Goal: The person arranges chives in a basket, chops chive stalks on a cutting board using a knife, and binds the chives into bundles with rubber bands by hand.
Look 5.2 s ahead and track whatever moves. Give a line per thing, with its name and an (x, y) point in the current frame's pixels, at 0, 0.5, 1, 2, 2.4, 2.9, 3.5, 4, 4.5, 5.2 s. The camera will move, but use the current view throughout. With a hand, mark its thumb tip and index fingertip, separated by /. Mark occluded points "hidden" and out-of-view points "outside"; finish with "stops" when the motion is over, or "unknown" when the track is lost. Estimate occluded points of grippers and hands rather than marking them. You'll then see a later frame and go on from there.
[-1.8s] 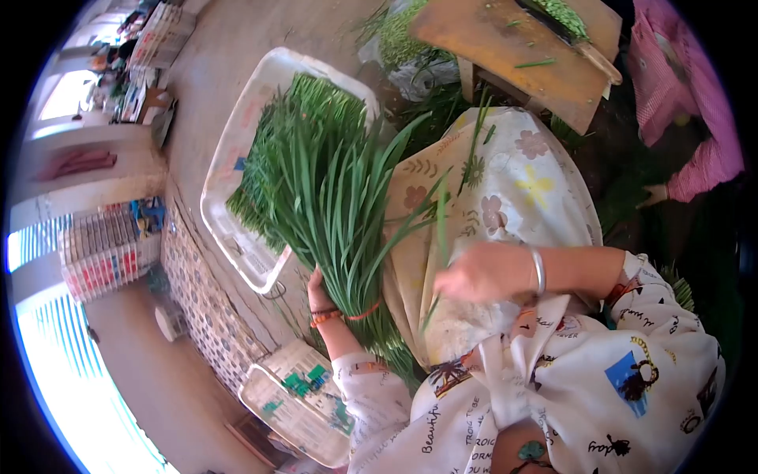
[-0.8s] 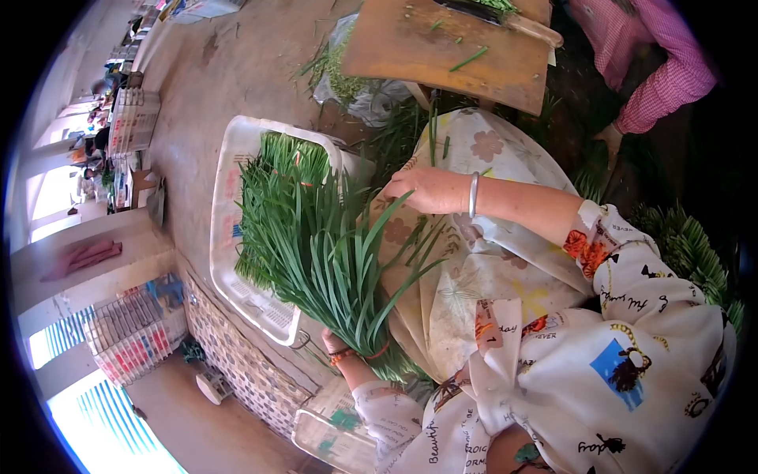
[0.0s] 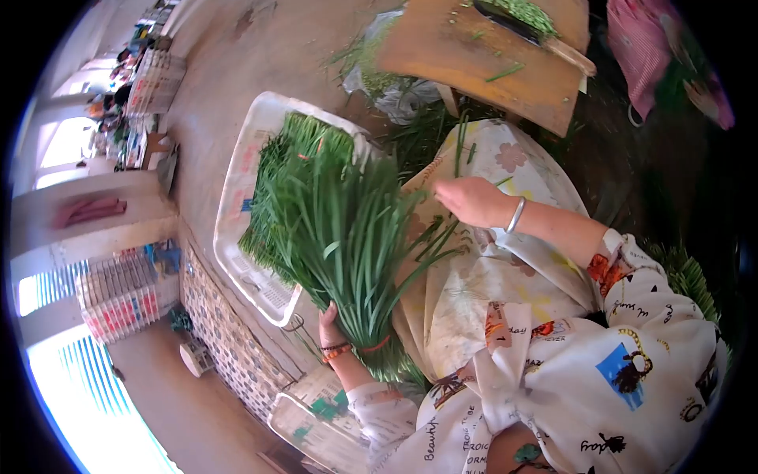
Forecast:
large chive bundle tied with a red rubber band: (353, 267) (354, 259) (368, 258) (380, 265) (380, 267) (387, 257) (381, 241) (373, 250) (379, 251) (418, 235)
left hand: (331, 305)/(338, 286) (337, 292)/(337, 281) (347, 285)/(348, 273) (350, 281)/(353, 277) (350, 281)/(352, 276) (387, 289)/(348, 267) (367, 288)/(360, 274) (360, 291)/(349, 270) (363, 290)/(351, 270) (431, 330)/(373, 283)
right hand: (444, 204)/(441, 197) (428, 209)/(400, 196) (398, 277)/(384, 264) (356, 230)/(349, 223) (363, 239)/(357, 240) (365, 259)/(361, 259) (345, 280)/(353, 286) (471, 319)/(471, 309) (365, 230)/(364, 228) (431, 243)/(417, 250)

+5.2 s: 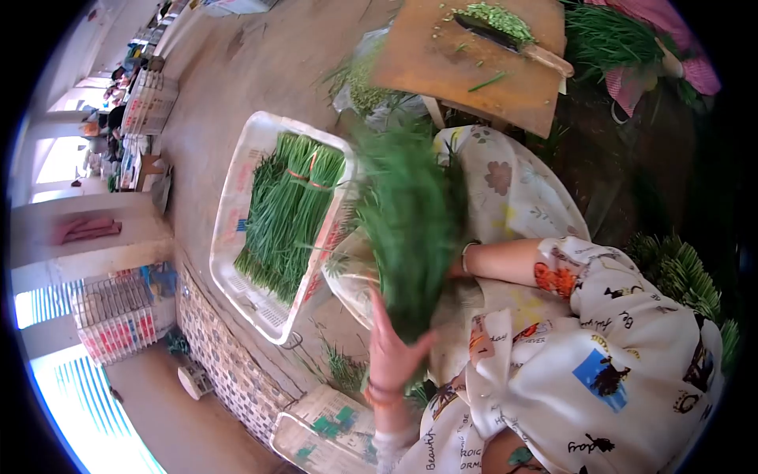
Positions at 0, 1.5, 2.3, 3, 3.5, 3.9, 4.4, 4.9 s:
large chive bundle tied with a red rubber band: (411, 243) (363, 274) (370, 276) (368, 273) (370, 274) (374, 274) (379, 266) (389, 273)
left hand: (429, 336)/(370, 291) (337, 306)/(345, 293) (330, 314)/(340, 298) (328, 311)/(341, 296) (328, 306)/(342, 292) (327, 306)/(341, 292) (340, 265)/(339, 255) (287, 335)/(287, 319)
right hand: (424, 251)/(411, 259) (399, 327)/(360, 296) (438, 132)/(434, 129) (416, 111)/(409, 108) (426, 238)/(418, 232) (443, 135)/(442, 144) (398, 334)/(386, 335) (413, 319)/(360, 313)

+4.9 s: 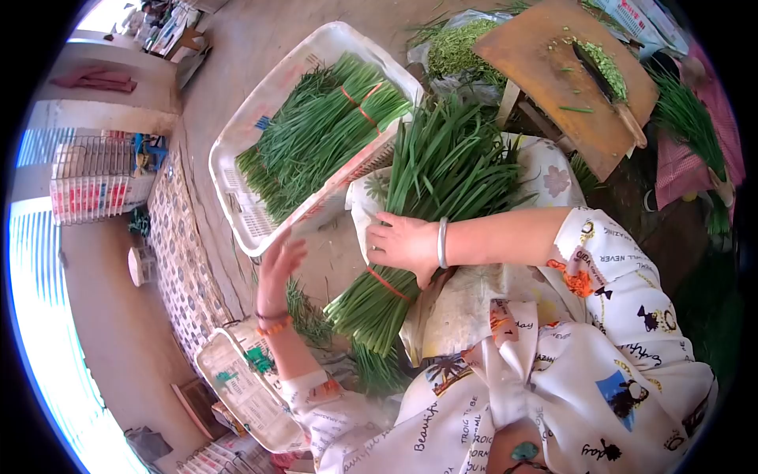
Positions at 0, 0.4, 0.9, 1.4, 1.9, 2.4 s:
large chive bundle tied with a red rubber band: (420, 225) (415, 229) (370, 198) (404, 188) (397, 193) (410, 191)
left hand: (286, 246)/(288, 229) (350, 318)/(342, 298) (369, 230)/(349, 196) (400, 218)/(393, 191) (400, 222)/(380, 183) (412, 239)/(393, 195)
right hand: (423, 281)/(372, 253) (409, 245)/(390, 196) (417, 222)/(393, 125) (444, 163)/(435, 135) (440, 191)/(451, 189) (498, 211)/(483, 107)

